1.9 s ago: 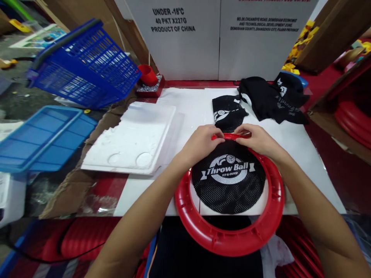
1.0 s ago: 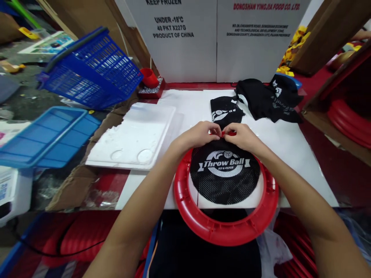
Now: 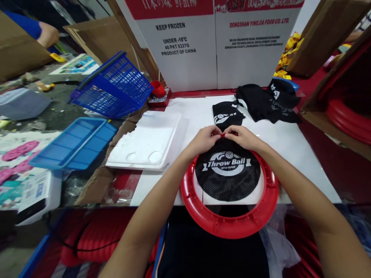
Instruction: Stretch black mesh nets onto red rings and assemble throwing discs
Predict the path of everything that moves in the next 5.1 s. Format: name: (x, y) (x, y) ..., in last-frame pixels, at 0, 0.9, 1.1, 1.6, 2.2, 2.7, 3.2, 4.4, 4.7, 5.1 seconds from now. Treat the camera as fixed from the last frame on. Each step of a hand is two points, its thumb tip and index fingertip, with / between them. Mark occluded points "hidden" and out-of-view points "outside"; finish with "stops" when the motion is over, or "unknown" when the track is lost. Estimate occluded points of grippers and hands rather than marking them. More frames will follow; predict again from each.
red plastic ring: (229, 185) (229, 187) (229, 186) (230, 188) (229, 186) (227, 183) (226, 166) (226, 171) (229, 207) (227, 207)
black Throw Ball mesh net: (227, 169) (227, 170) (227, 170) (227, 170) (231, 171) (224, 171) (224, 163) (227, 166) (223, 197) (227, 189)
left hand: (219, 136)/(222, 136) (221, 140)/(224, 140) (220, 141)/(223, 142) (221, 142)/(224, 141) (222, 167)/(225, 165) (225, 205)/(231, 202) (224, 198)/(228, 199) (217, 179)/(218, 172) (213, 182)/(222, 174) (224, 163)/(226, 161)
right hand: (225, 135)/(224, 136) (225, 137)/(225, 140) (226, 138)/(225, 140) (227, 137)/(227, 140) (231, 137)/(230, 138) (235, 208)/(230, 202) (239, 197)/(230, 199) (230, 218)/(228, 216) (227, 199)/(221, 199) (229, 163)/(226, 164)

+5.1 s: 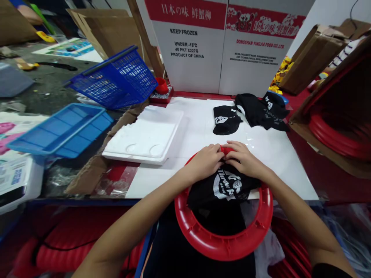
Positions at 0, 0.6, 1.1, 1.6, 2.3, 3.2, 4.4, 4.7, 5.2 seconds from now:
red plastic ring: (224, 202) (225, 201) (225, 203) (222, 174) (222, 198) (222, 197) (223, 195) (225, 196) (229, 201)
black Throw Ball mesh net: (224, 185) (224, 180) (224, 181) (221, 168) (221, 192) (222, 189) (223, 187) (225, 190) (227, 190)
left hand: (223, 161)/(224, 160) (219, 151)/(222, 151) (219, 151)/(220, 151) (212, 190)/(210, 189) (228, 156)/(228, 156) (228, 150)/(227, 151) (215, 158)/(214, 159) (209, 165)/(207, 163) (200, 160)/(200, 162)
right hand: (228, 161)/(225, 162) (222, 149)/(222, 153) (221, 149)/(222, 153) (250, 170)/(247, 163) (233, 158)/(230, 159) (234, 148)/(235, 151) (236, 148)/(235, 151) (223, 158)/(217, 157) (227, 150)/(227, 152)

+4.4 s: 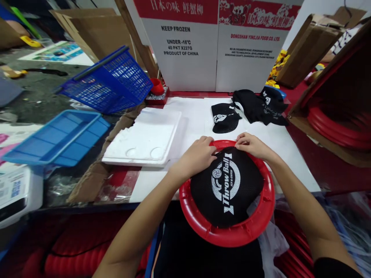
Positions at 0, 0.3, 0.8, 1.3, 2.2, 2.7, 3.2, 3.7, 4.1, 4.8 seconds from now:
red plastic ring: (227, 193) (229, 194) (233, 198) (231, 198) (232, 201) (231, 201) (231, 200) (229, 201) (228, 200) (241, 195)
black Throw Ball mesh net: (226, 185) (228, 188) (230, 188) (228, 188) (230, 191) (228, 191) (228, 191) (226, 190) (225, 189) (238, 190)
left hand: (217, 157)/(216, 157) (211, 164)/(209, 162) (202, 159)/(202, 162) (201, 159)/(202, 160) (212, 155)/(216, 157) (209, 155)/(212, 154) (206, 154)/(212, 155) (206, 155)/(212, 156) (210, 158)/(213, 158) (218, 171)/(215, 169)
right hand: (237, 146)/(236, 149) (224, 156)/(219, 155) (228, 148)/(228, 150) (228, 146)/(227, 151) (230, 149)/(226, 152) (223, 149)/(223, 153) (215, 152)/(215, 154) (213, 150)/(212, 153) (214, 152)/(213, 154) (235, 159)/(230, 155)

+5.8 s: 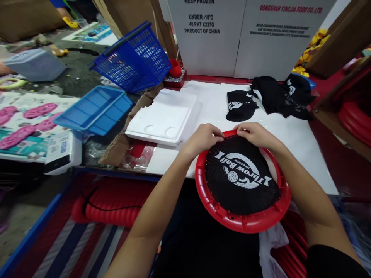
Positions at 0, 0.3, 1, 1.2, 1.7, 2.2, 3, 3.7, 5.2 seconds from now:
red plastic ring: (243, 181) (242, 180) (243, 179) (242, 180) (241, 180) (239, 178) (241, 176) (237, 177) (233, 186)
black Throw Ball mesh net: (241, 175) (240, 173) (241, 173) (240, 175) (239, 173) (237, 173) (239, 174) (236, 174) (234, 184)
left hand: (222, 139)/(225, 139) (222, 137)/(223, 136) (220, 137)/(223, 138) (225, 136)/(229, 137) (225, 134)/(227, 132) (220, 142)/(218, 144) (213, 142)/(212, 147) (207, 141)/(204, 146) (222, 151)/(217, 152)
right hand: (238, 133)/(238, 138) (238, 133)/(238, 137) (238, 133)/(235, 135) (233, 135)/(229, 138) (229, 133)/(228, 136) (249, 137)/(247, 138) (241, 150)/(244, 150) (240, 151)/(245, 151) (256, 153)/(255, 153)

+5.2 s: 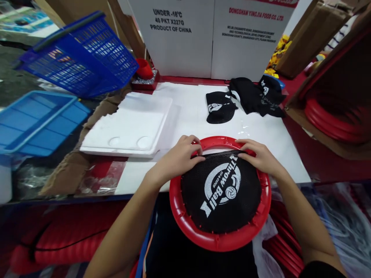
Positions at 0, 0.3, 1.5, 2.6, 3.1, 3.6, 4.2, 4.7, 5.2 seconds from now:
red plastic ring: (220, 193) (221, 193) (221, 193) (221, 197) (221, 194) (222, 195) (223, 192) (220, 195) (234, 181)
black Throw Ball mesh net: (221, 191) (221, 189) (221, 190) (220, 191) (220, 187) (221, 189) (221, 186) (219, 190) (233, 175)
left hand: (206, 158)/(201, 159) (201, 149)/(200, 151) (213, 161)/(212, 152) (204, 145)/(208, 145) (209, 147)/(213, 148) (213, 143)/(214, 146) (210, 143)/(211, 147) (216, 150)/(221, 146) (201, 157)/(198, 159)
right hand: (240, 155)/(239, 155) (242, 147)/(240, 150) (230, 159)/(223, 153) (231, 145)/(230, 150) (232, 145)/(231, 149) (223, 143)/(220, 145) (224, 138)/(225, 143) (223, 144)/(222, 147) (235, 152)/(231, 146)

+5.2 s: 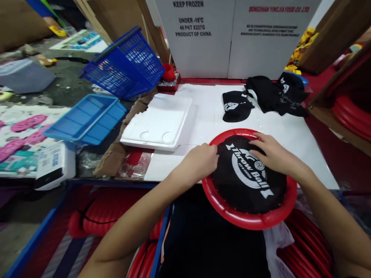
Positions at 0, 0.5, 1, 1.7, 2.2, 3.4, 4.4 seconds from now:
red plastic ring: (249, 178) (244, 189) (244, 197) (235, 196) (237, 198) (235, 198) (231, 176)
black Throw Ball mesh net: (248, 172) (244, 185) (245, 191) (235, 191) (237, 192) (235, 191) (233, 169)
left hand: (216, 153)/(214, 155) (235, 154)/(233, 150) (228, 156)/(226, 156) (224, 145)/(224, 140) (223, 148)/(223, 145) (229, 147)/(234, 150) (216, 248)/(204, 252)
right hand: (250, 149)/(246, 143) (254, 156)/(253, 151) (252, 146)/(251, 149) (249, 146)/(249, 150) (249, 147)/(246, 152) (240, 146)/(237, 148) (327, 171)/(349, 151)

